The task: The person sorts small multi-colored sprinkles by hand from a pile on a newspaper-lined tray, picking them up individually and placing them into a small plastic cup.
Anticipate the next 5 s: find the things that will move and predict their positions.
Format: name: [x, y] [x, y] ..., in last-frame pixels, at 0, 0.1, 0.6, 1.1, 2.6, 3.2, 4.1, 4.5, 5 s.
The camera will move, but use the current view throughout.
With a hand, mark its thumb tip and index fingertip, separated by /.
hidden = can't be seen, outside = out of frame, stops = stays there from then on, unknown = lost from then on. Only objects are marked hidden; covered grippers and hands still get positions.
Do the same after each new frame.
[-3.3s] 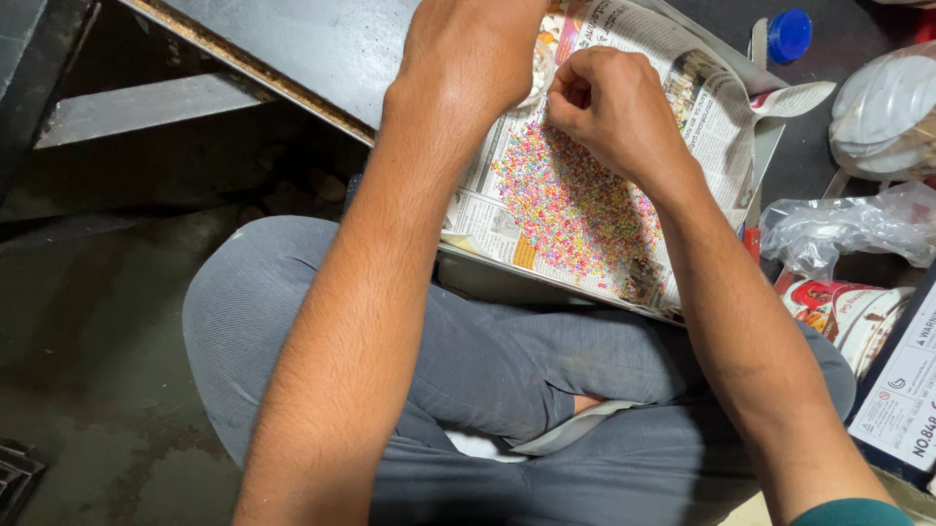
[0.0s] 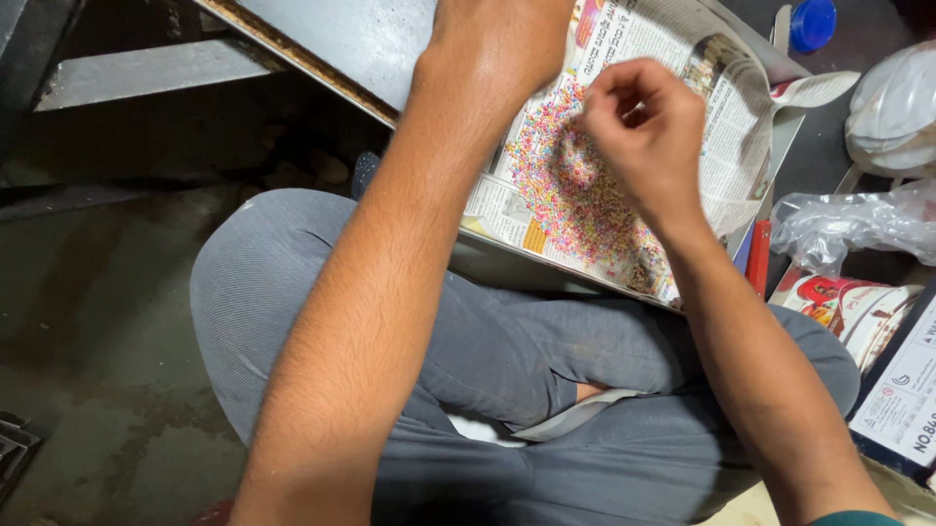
pile of multi-colored sprinkles: [579, 178] [579, 178] [579, 178] [627, 160] [607, 170] [591, 166] [581, 180] stops
right hand: [591, 93]/[594, 93] [603, 49]/[607, 53] [606, 99]/[616, 80] [645, 209]/[641, 172] [561, 186]/[597, 109] [659, 193]/[649, 159] [647, 133]/[650, 118] [646, 131]/[646, 119] [638, 131]/[641, 122]

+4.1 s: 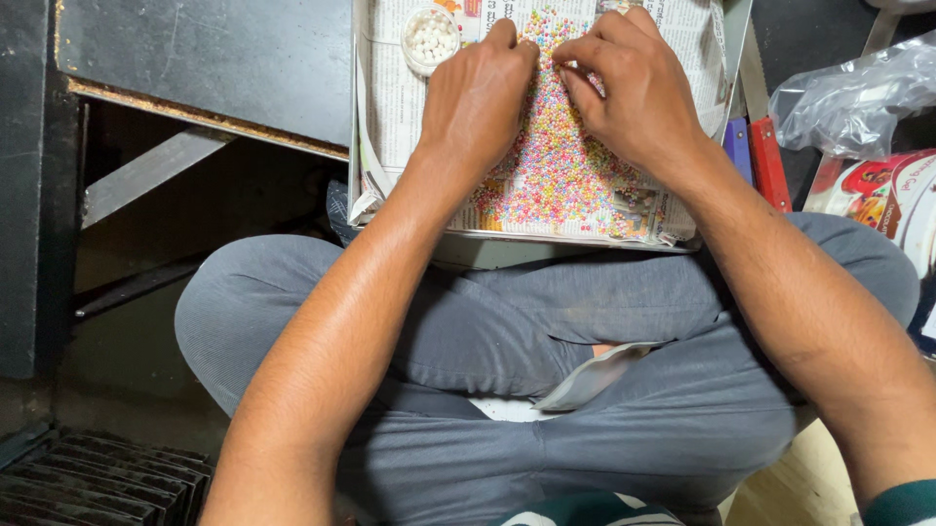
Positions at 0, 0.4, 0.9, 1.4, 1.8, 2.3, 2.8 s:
left hand: [511, 82]/[518, 69] [511, 73]/[512, 65] [515, 73]/[512, 62] [522, 65]/[514, 64] [524, 69]/[521, 63] [539, 77]/[530, 72] [573, 64]/[562, 46]
right hand: [572, 79]/[567, 64] [568, 78]/[563, 66] [560, 81]/[559, 71] [554, 83]/[559, 72] [553, 89]/[559, 68] [557, 87]/[559, 71] [577, 28]/[581, 40]

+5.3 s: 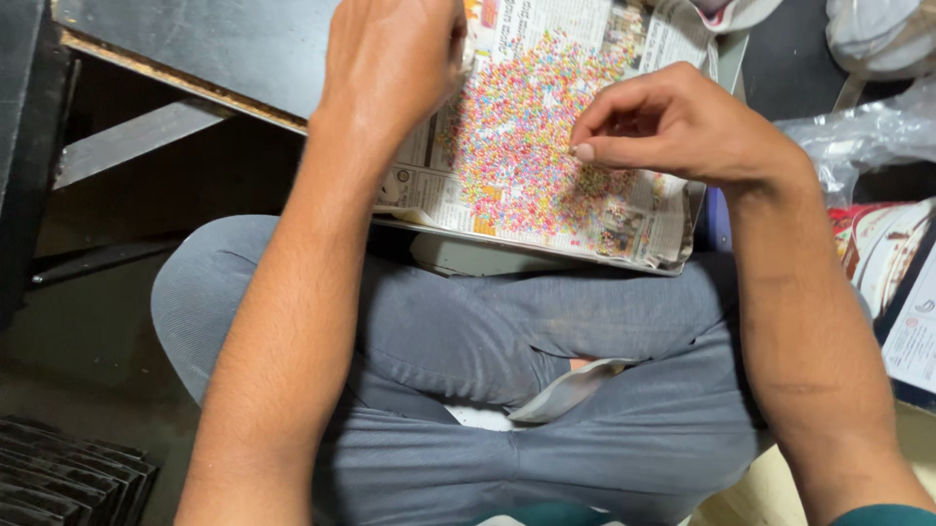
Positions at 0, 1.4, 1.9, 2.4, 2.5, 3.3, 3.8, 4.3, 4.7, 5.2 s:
right hand: [590, 158]/[580, 152] [595, 97]/[610, 70] [635, 81]/[630, 65] [597, 62]/[597, 51] [584, 69]/[585, 59] [572, 64]/[578, 52] [545, 81]/[545, 65] [552, 84]/[566, 78] [592, 68]/[597, 66] [580, 99]/[569, 84]

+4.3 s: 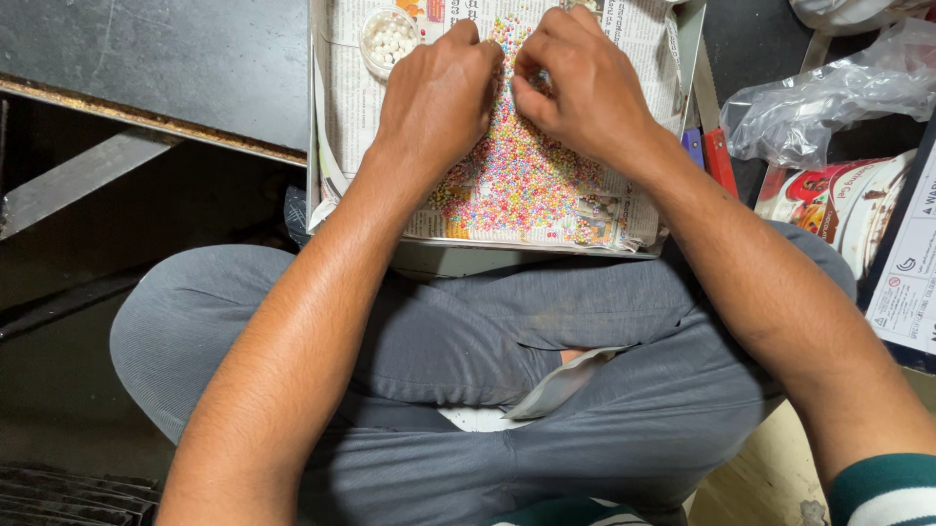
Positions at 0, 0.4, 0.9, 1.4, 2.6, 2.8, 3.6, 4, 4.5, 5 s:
left hand: [480, 82]/[481, 71] [502, 116]/[497, 111] [510, 122]/[511, 112] [519, 121]/[518, 116] [528, 113]/[512, 107] [523, 115]/[507, 111] [498, 112]/[507, 94] [508, 110]/[504, 107] stops
right hand: [522, 82]/[535, 74] [559, 62]/[564, 59] [551, 94]/[538, 80] [555, 91]/[550, 81] [551, 97]/[543, 86] [551, 98]/[544, 86] [568, 109]/[557, 93] [560, 129]/[550, 112] [562, 125]/[551, 110] [565, 123]/[555, 105]

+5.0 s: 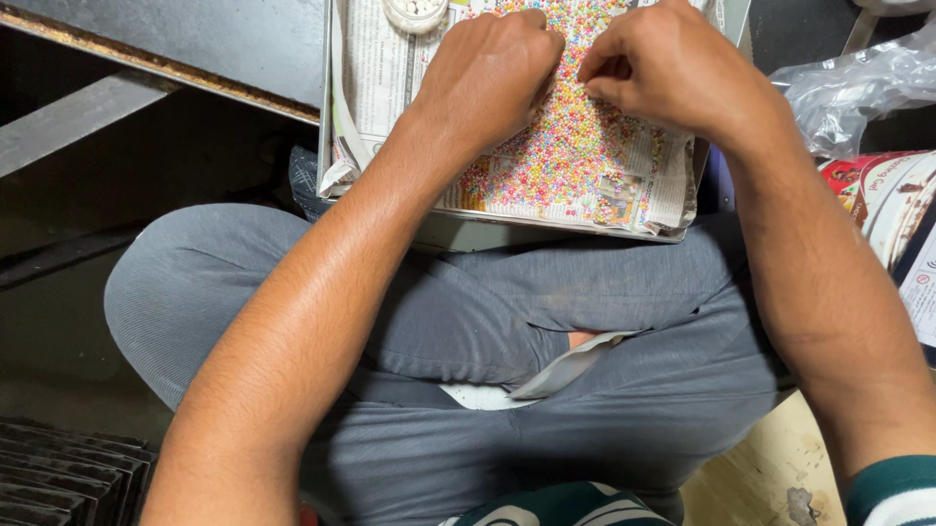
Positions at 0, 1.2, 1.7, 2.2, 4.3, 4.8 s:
right hand: [597, 90]/[587, 69] outside [577, 25]/outside [632, 47]/[623, 5] [602, 41]/[607, 36] [583, 85]/[594, 71]

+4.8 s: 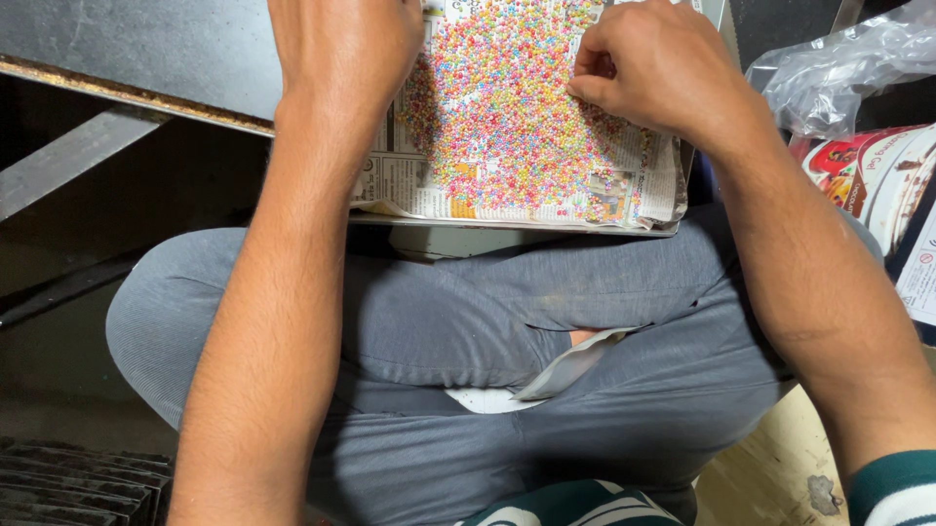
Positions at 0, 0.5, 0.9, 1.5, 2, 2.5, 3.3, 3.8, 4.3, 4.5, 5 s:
right hand: [576, 88]/[588, 71] [588, 68]/[590, 53] [559, 84]/[553, 65] [580, 34]/[581, 27] outside/[569, 12] outside/[565, 13] [621, 122]/[622, 56] [546, 130]/[533, 75] [522, 150]/[517, 31] [506, 119]/[512, 50] [539, 59]/[523, 34]

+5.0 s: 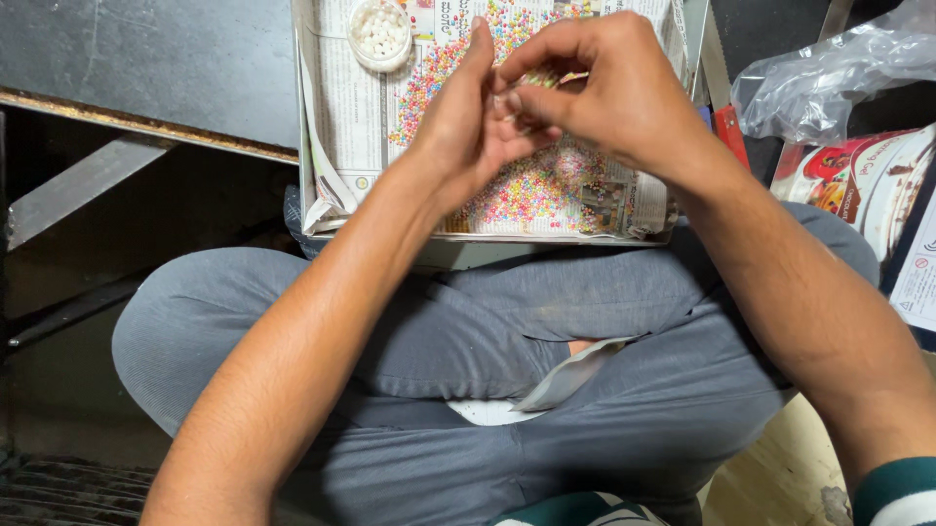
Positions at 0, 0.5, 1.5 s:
small handful of multi-colored sprinkles: [532, 88] [514, 106] [509, 141]
left hand: [476, 20]/[549, 65] [427, 11]/[571, 29] [418, 26]/[586, 55]
right hand: [521, 92]/[505, 69] [582, 53]/[561, 28] [519, 141]/[517, 113]

